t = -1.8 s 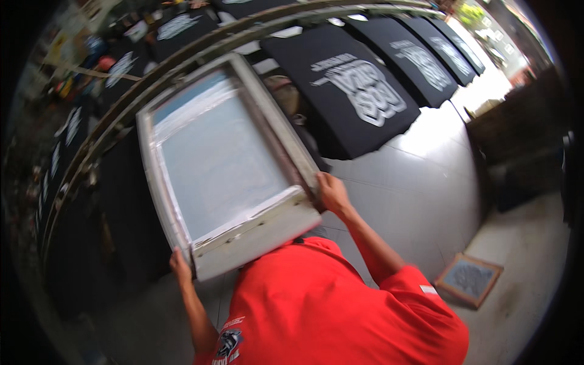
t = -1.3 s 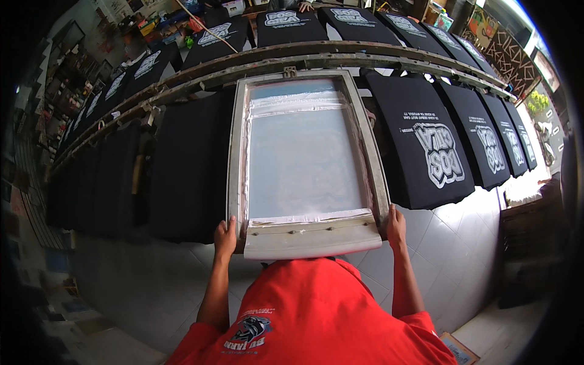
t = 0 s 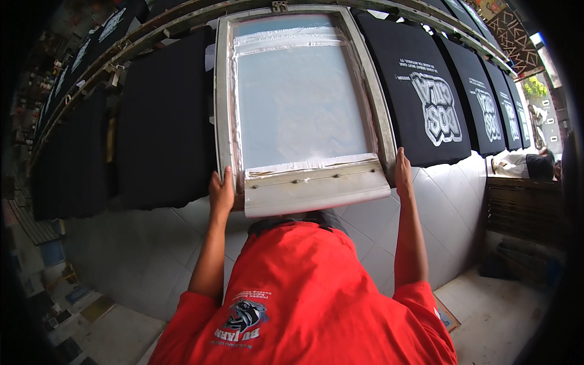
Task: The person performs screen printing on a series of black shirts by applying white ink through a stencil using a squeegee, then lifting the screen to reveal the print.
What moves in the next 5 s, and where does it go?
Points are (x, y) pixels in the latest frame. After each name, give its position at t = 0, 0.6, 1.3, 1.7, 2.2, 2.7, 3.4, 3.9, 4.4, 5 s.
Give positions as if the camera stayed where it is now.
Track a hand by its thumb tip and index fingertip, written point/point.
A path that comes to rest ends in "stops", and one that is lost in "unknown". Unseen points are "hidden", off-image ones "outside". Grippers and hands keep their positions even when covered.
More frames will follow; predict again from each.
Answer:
aluminium squeegee: (316, 189) (316, 189) (310, 191) (307, 178) (307, 168) (310, 159) (294, 28) (313, 44) (335, 82) (300, 124)
left hand: (227, 167)/(220, 171) (207, 181)/(213, 175) (212, 189)/(211, 182) (219, 185)/(216, 180) (220, 196)/(214, 188) (243, 172)/(245, 157) (244, 34)/(244, 23) (263, 29)/(265, 26) (290, 48)/(295, 43) (231, 90)/(249, 82)
right hand: (401, 148)/(391, 161) (394, 165)/(384, 162) (368, 202)/(366, 184) (374, 184)/(374, 166) (376, 167)/(376, 153) (380, 158)/(378, 147) (343, 32)/(345, 23) (361, 65)/(365, 60) (375, 125)/(385, 124) (363, 166)/(363, 155)

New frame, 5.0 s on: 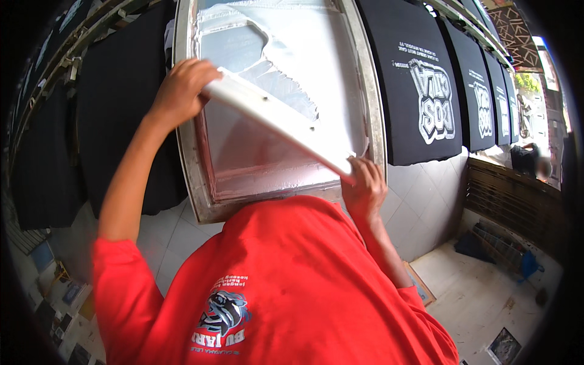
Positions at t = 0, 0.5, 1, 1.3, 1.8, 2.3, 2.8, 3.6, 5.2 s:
aluminium squeegee: (278, 123) (275, 165) (285, 128) (291, 122) (268, 4) (260, 4) (259, 59) (270, 23) (276, 36)
left hand: (193, 84)/(214, 73) (186, 166)/(194, 150) (198, 161)/(202, 140) (213, 157)/(216, 135) (207, 11)/outside (203, 25)/(197, 15) (215, 116)/(204, 109) (201, 51)/(196, 37) (207, 54)/(209, 43)
right hand: (349, 171)/(351, 160) (356, 181)/(353, 169) (369, 122)/(366, 109) (376, 112)/(371, 101) (338, 14)/(342, 3) (322, 1)/outside (307, 22)/(299, 13) (336, 19)/(337, 8) (340, 37)/(343, 30)

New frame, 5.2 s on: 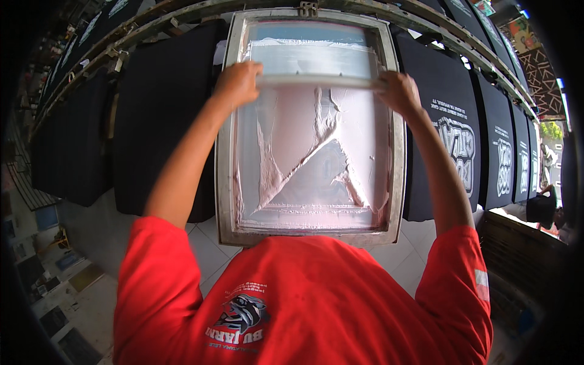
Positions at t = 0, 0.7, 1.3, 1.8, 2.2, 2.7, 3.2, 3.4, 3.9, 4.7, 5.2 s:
aluminium squeegee: (319, 82) (315, 194) (316, 199) (311, 213) (319, 173) (317, 180) (315, 214) (314, 235) (312, 214) (312, 217) (312, 194)
left hand: (253, 87)/(256, 77) (247, 204)/(246, 194) (245, 198)/(246, 191) (246, 211)/(252, 207) (248, 177)/(248, 168) (244, 187)/(249, 178) (238, 215)/(244, 206) (243, 236)/(251, 227) (246, 217)/(252, 209) (242, 221)/(248, 212) (246, 203)/(257, 188)
right hand: (378, 89)/(382, 83) (380, 197)/(382, 190) (379, 201)/(382, 198) (376, 215)/(373, 210) (380, 182)/(385, 177) (382, 182)/(381, 174) (385, 217)/(384, 207) (381, 237)/(378, 231) (375, 219)/(373, 212) (379, 222)/(377, 213) (374, 200)/(371, 186)

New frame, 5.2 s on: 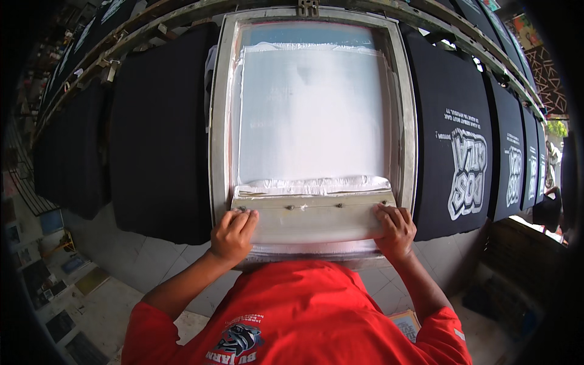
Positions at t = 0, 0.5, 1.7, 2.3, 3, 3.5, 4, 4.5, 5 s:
aluminium squeegee: (314, 218) (318, 97) (313, 251) (314, 248) (320, 113) (319, 63) (320, 220) (321, 61) (319, 84)
left hand: (245, 226)/(255, 212) (244, 109)/(256, 92) (249, 253)/(257, 245) (249, 255)/(256, 242) (246, 127)/(257, 108) (241, 76)/(243, 60) (245, 222)/(249, 209) (251, 70)/(254, 53) (251, 92)/(255, 78)
right hand: (380, 222)/(378, 208) (383, 110)/(378, 94) (378, 251)/(373, 243) (379, 245)/(376, 235) (388, 119)/(383, 108) (394, 82)/(397, 67) (391, 217)/(392, 206) (382, 77)/(386, 63) (381, 95)/(386, 85)

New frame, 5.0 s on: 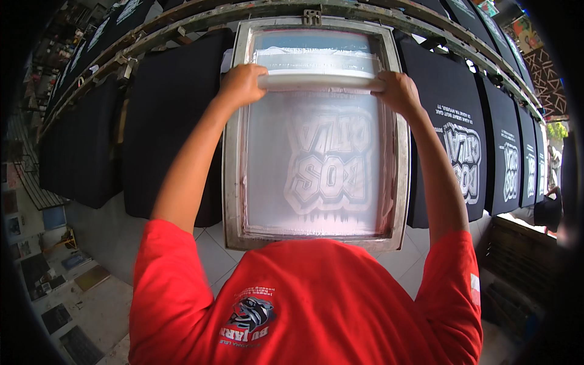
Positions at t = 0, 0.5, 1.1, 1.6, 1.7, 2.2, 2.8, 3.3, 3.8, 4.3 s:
aluminium squeegee: (320, 83) (319, 235) (320, 233) (330, 105) (322, 123) (321, 66) (321, 203) (321, 197) (320, 199) (317, 238)
left hand: (262, 89)/(266, 77) (257, 237)/(265, 225) (255, 234)/(263, 222) (262, 111)/(271, 101) (258, 132)/(266, 121) (260, 73)/(265, 61) (257, 213)/(266, 199) (262, 204)/(260, 189) (254, 203)/(261, 191) (252, 242)/(262, 227)
right hand: (375, 93)/(379, 84) (380, 231)/(378, 223) (382, 231)/(379, 226) (386, 115)/(381, 105) (383, 132)/(377, 122) (376, 77)/(379, 71) (380, 207)/(380, 195) (378, 205)/(384, 194) (384, 201)/(381, 193) (379, 242)/(375, 234)

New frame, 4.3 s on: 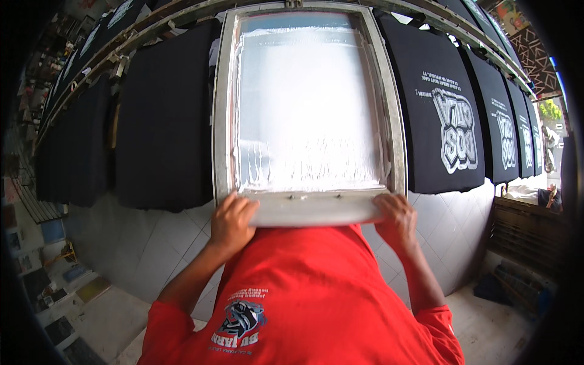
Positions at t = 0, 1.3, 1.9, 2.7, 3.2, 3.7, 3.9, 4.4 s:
aluminium squeegee: (315, 209) (302, 51) (312, 104) (313, 175) (316, 202) (310, 112) (308, 76) (304, 31)
left hand: (246, 220)/(256, 201) (251, 63)/(254, 48) (239, 118)/(246, 102) (247, 189)/(254, 176) (249, 213)/(257, 201) (243, 127)/(253, 111) (249, 85)/(256, 73) (252, 41)/(252, 31)
right hand: (382, 210)/(376, 200) (360, 61)/(359, 52) (385, 110)/(382, 102) (380, 180)/(374, 170) (380, 201)/(374, 191) (374, 116)/(366, 103) (367, 80)/(361, 70) (356, 43)/(355, 30)

